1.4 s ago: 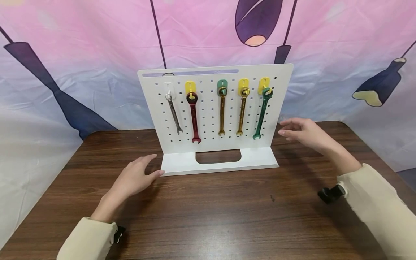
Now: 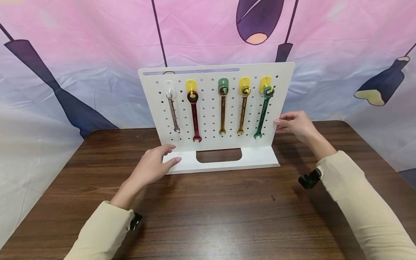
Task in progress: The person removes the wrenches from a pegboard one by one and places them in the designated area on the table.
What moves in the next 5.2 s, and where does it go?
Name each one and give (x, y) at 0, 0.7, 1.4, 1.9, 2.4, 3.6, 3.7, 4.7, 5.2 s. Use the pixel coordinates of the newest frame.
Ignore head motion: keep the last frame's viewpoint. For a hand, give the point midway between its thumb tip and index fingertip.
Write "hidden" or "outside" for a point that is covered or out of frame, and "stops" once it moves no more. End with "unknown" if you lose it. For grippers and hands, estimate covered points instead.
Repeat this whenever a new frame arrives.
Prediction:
green combination wrench: (263, 113) (263, 113) (263, 113) (263, 113) (263, 113) (267, 121) (267, 122) (271, 122) (271, 127)
left hand: (171, 152) (192, 148) (222, 140) (244, 130) (254, 122) (262, 119) (263, 119) (268, 119) (267, 124)

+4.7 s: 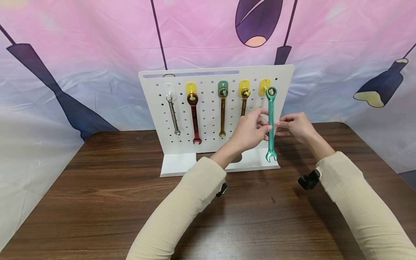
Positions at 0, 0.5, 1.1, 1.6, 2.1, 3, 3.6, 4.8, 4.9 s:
green combination wrench: (271, 124) (271, 129) (254, 146) (244, 163) (237, 172) (238, 194) (238, 201) (239, 205) (239, 205)
left hand: (268, 120) (267, 125) (249, 142) (238, 158) (230, 167) (231, 188) (231, 195) (230, 198) (230, 198)

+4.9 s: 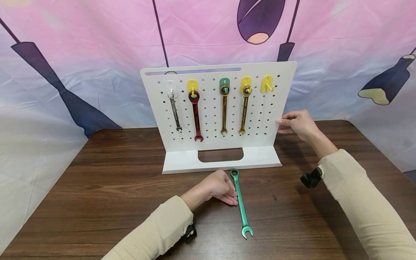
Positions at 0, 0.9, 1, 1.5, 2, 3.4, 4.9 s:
gold combination wrench: (245, 110) (245, 110) (245, 110) (245, 110) (245, 110) (245, 110) (248, 121)
left hand: (231, 196) (229, 174) (229, 171) (229, 154) (229, 144) (236, 120) (244, 116)

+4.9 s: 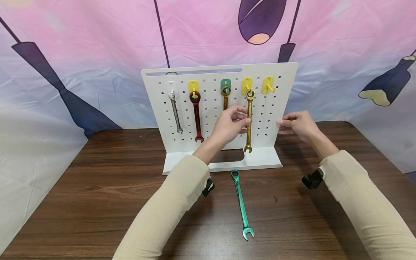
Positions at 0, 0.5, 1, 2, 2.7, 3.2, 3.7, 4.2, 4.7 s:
gold combination wrench: (249, 121) (252, 123) (254, 124) (256, 121) (253, 127) (243, 143) (230, 162) (222, 175) (223, 181)
left hand: (245, 116) (247, 117) (249, 117) (251, 113) (248, 119) (237, 136) (224, 156) (216, 168) (217, 174)

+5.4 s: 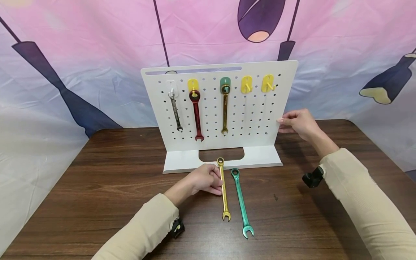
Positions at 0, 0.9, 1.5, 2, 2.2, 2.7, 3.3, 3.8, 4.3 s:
gold combination wrench: (224, 188) (225, 200) stops
left hand: (217, 182) (218, 192) (217, 193) (216, 192) (216, 193) (216, 192) (217, 185) (213, 171) (211, 151)

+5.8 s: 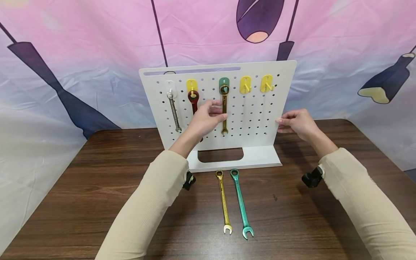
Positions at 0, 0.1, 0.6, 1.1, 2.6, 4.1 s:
gold combination wrench: (224, 110) (224, 111) (226, 114) (229, 119) (230, 122) (219, 156)
left hand: (220, 109) (220, 109) (222, 110) (223, 114) (225, 111) (213, 147)

